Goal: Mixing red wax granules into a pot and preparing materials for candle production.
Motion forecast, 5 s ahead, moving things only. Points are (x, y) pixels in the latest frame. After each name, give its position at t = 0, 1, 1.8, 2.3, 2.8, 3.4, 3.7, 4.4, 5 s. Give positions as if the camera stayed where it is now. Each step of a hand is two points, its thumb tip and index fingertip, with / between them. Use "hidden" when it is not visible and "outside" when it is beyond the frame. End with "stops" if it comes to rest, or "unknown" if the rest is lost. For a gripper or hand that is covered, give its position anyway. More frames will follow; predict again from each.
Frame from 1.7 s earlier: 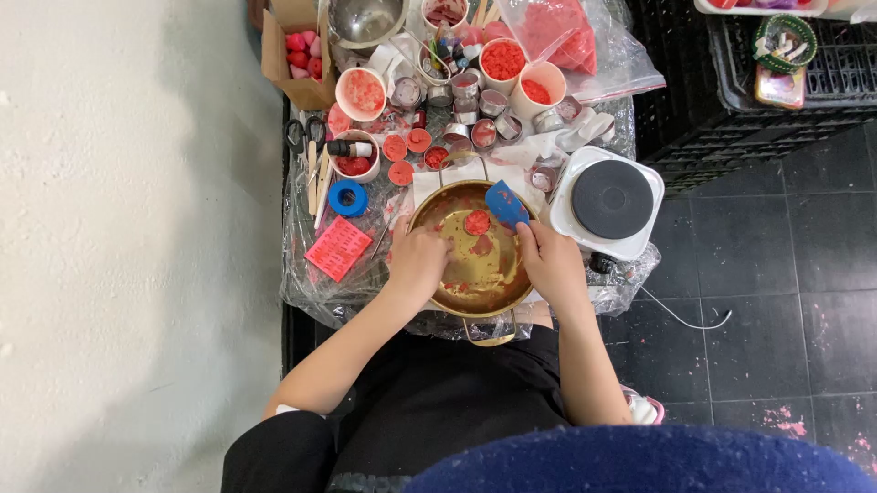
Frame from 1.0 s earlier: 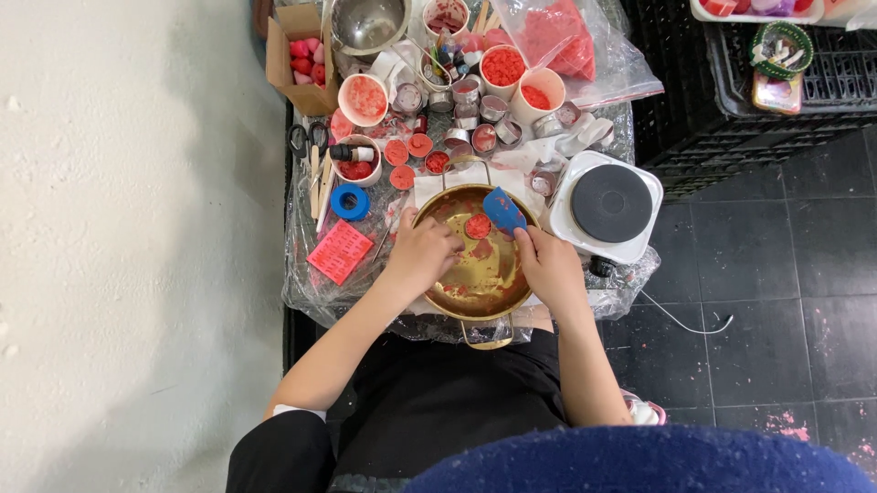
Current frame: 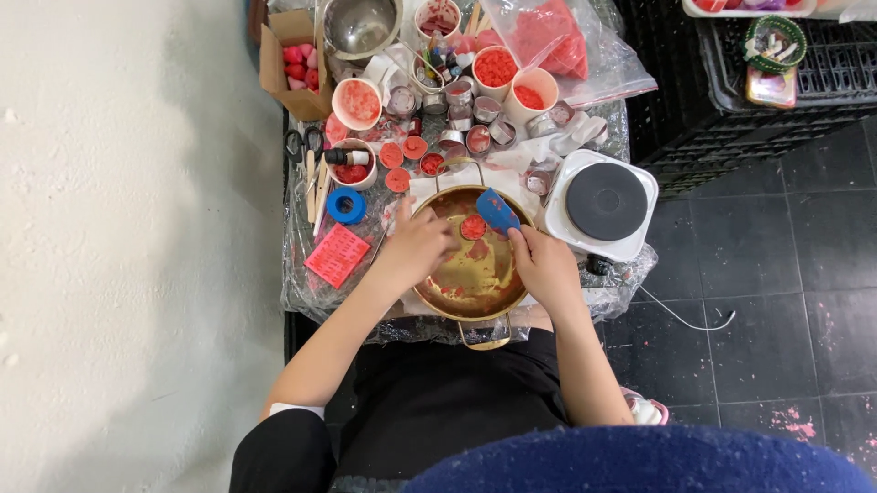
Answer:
left hand: (445, 257)/(457, 251) (448, 255)/(445, 259) (484, 259)/(485, 260) (490, 263)/(493, 259) (418, 257)/(417, 250) (421, 253)/(425, 250) (445, 287)/(436, 267) (444, 262)/(441, 247) (476, 237)/(472, 205)
right hand: (512, 232)/(508, 239) (511, 231)/(515, 245) (523, 224)/(517, 235) (522, 224)/(513, 231) (512, 230)/(510, 240) (509, 232)/(504, 239) (508, 233)/(505, 240) (508, 234)/(503, 240) (522, 237)/(524, 219)

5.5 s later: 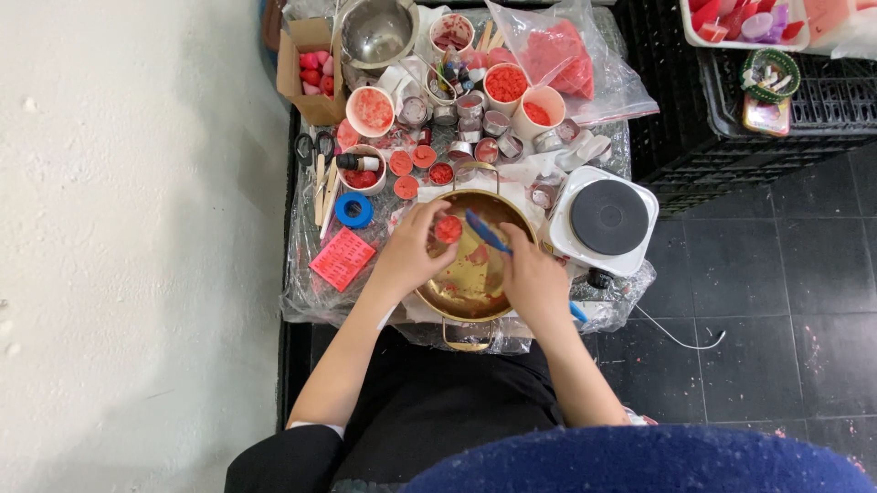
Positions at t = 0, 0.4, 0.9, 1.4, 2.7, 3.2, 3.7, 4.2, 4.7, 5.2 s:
blue silicone spatula: (517, 259) (495, 268) stops
tealight tin of red wax: (447, 229) (457, 240) (467, 247) (464, 248) (468, 254) (473, 254) (472, 254) (478, 252) stops
left hand: (456, 248)/(449, 205) (461, 259)/(451, 215) (464, 259)/(457, 219) (460, 247)/(449, 216) (464, 252)/(453, 222) (470, 246)/(458, 222) (464, 250)/(454, 232) (465, 267)/(464, 229) (475, 267)/(470, 220) (476, 273)/(477, 227)
right hand: (506, 256)/(508, 226) (477, 235)/(472, 215) (473, 247)/(469, 236) (473, 254)/(463, 235) (475, 250)/(467, 248) (479, 250)/(472, 243) (475, 254)/(471, 243) (478, 257)/(473, 243) stops

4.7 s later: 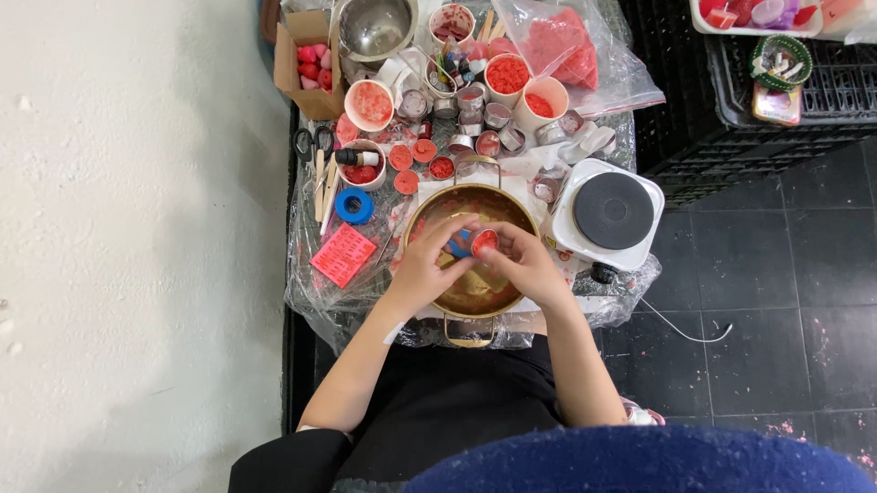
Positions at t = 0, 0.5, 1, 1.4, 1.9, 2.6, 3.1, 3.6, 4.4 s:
tealight tin of red wax: (484, 244) (488, 248) (485, 250) (489, 249) (489, 253) (482, 255) (473, 244) (459, 229) (486, 230)
left hand: (478, 262)/(474, 215) (479, 268)/(481, 222) (478, 267)/(480, 226) (479, 262)/(481, 243) (482, 264)/(477, 238) (482, 266)/(473, 238) (475, 267)/(469, 230) (459, 243)/(444, 206) (447, 241)/(459, 223)
right hand: (483, 252)/(474, 231) (483, 255)/(476, 235) (487, 246)/(478, 237) (490, 243)/(481, 237) (486, 259)/(480, 238) (489, 249)/(476, 239) (490, 246)/(481, 226) (502, 255)/(485, 211) (501, 235)/(492, 205)

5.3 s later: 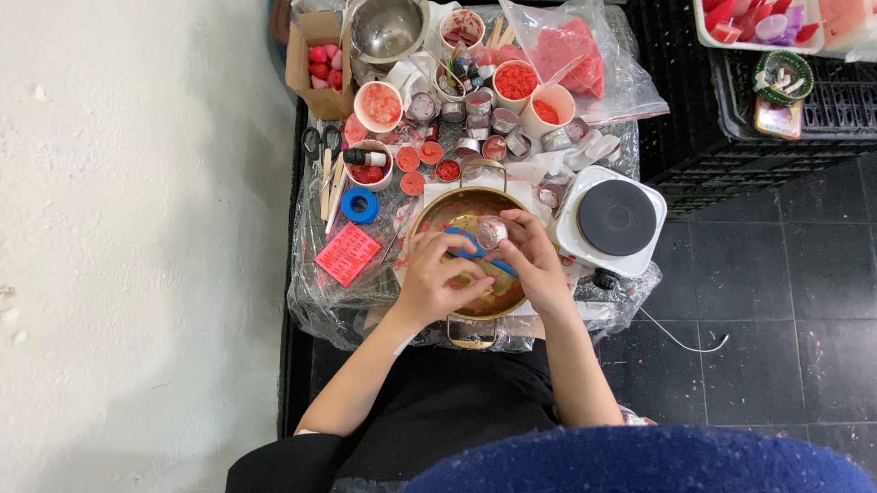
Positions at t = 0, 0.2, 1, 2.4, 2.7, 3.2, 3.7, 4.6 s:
gold two-handled pot: (477, 253) (477, 253) (477, 253) (470, 252) (464, 249) (570, 221) (642, 211) (671, 221)
blue silicone spatula: (502, 264) (502, 264) (502, 264) (522, 233) (527, 241) (622, 246) (679, 252) (659, 249)
tealight tin of red wax: (491, 234) (490, 235) (434, 229) (410, 181) stops
left hand: (488, 284)/(475, 281) (451, 246)/(454, 235) (453, 249)/(439, 192) (415, 258)/(401, 225) (405, 250)/(390, 217) (503, 193)/(493, 148) (560, 187)/(545, 148) (630, 224)/(630, 222)
right hand: (502, 242)/(502, 214) (489, 256)/(507, 212) (479, 257)/(485, 231) (536, 250)/(527, 219) (538, 255)/(531, 221) (631, 261)/(635, 232) (688, 272)/(693, 241) (667, 265)/(675, 236)

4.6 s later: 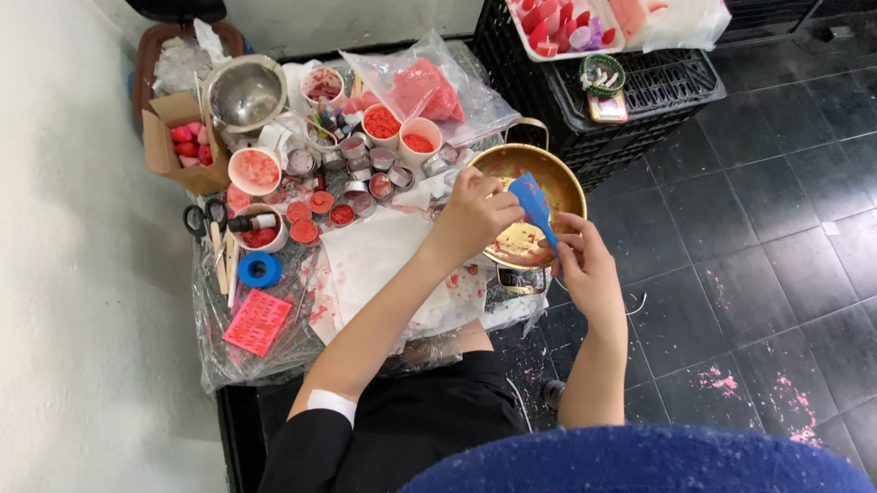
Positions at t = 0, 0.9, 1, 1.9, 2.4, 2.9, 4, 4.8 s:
blue silicone spatula: (548, 233) (545, 229) (546, 231) (558, 230) (549, 221) (394, 279) (363, 243) (363, 243)
zip bag of red wax granules: (414, 88) (414, 88) (414, 88) (414, 88) (414, 88) (414, 88) (414, 88) (400, 75)
left hand: (515, 218)/(515, 216) (531, 214)/(536, 204) (527, 213)/(533, 207) (446, 228)/(439, 201) (412, 298)/(383, 254) (334, 308)/(316, 294) (258, 253)/(228, 220) (378, 90)/(378, 97)
right hand: (559, 245)/(558, 218) (559, 247)/(565, 219) (559, 247)/(565, 220) (569, 249)/(576, 222) (561, 238)/(562, 215) (399, 284)/(387, 267) (349, 227)/(359, 167) (417, 127)/(421, 86)

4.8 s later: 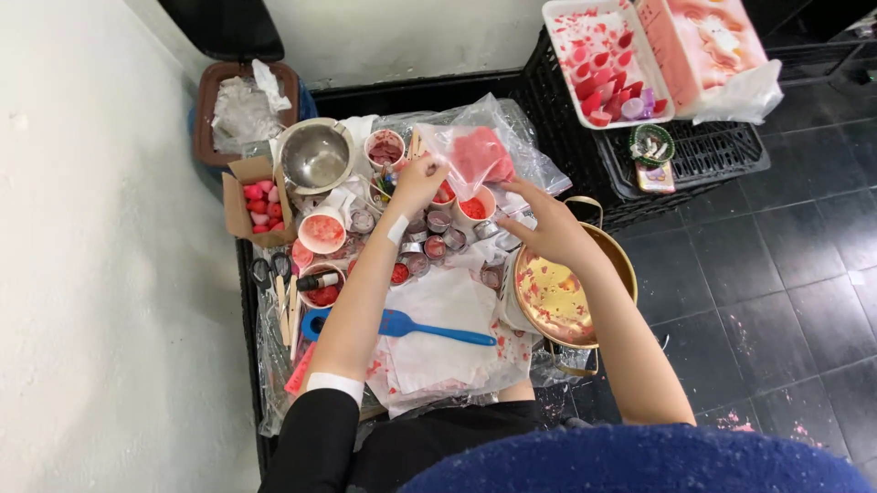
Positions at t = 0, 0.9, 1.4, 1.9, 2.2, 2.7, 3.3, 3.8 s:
zip bag of red wax granules: (473, 155) (453, 191) (445, 312) (442, 322) (449, 326) (454, 324) (441, 324) (456, 321)
left hand: (447, 164)/(444, 168) (498, 179)/(493, 197) (444, 318)/(437, 331) (452, 322)/(452, 329) (466, 329)/(464, 325) (470, 328)/(465, 330) (431, 321)/(427, 334) (301, 317)/(292, 320)
right hand: (500, 225)/(505, 184) (498, 204)/(502, 183) (466, 322)/(475, 319) (460, 341)/(459, 324) (453, 310)/(464, 320) (468, 317)/(475, 326) (460, 289)/(468, 299) (497, 283)/(504, 281)

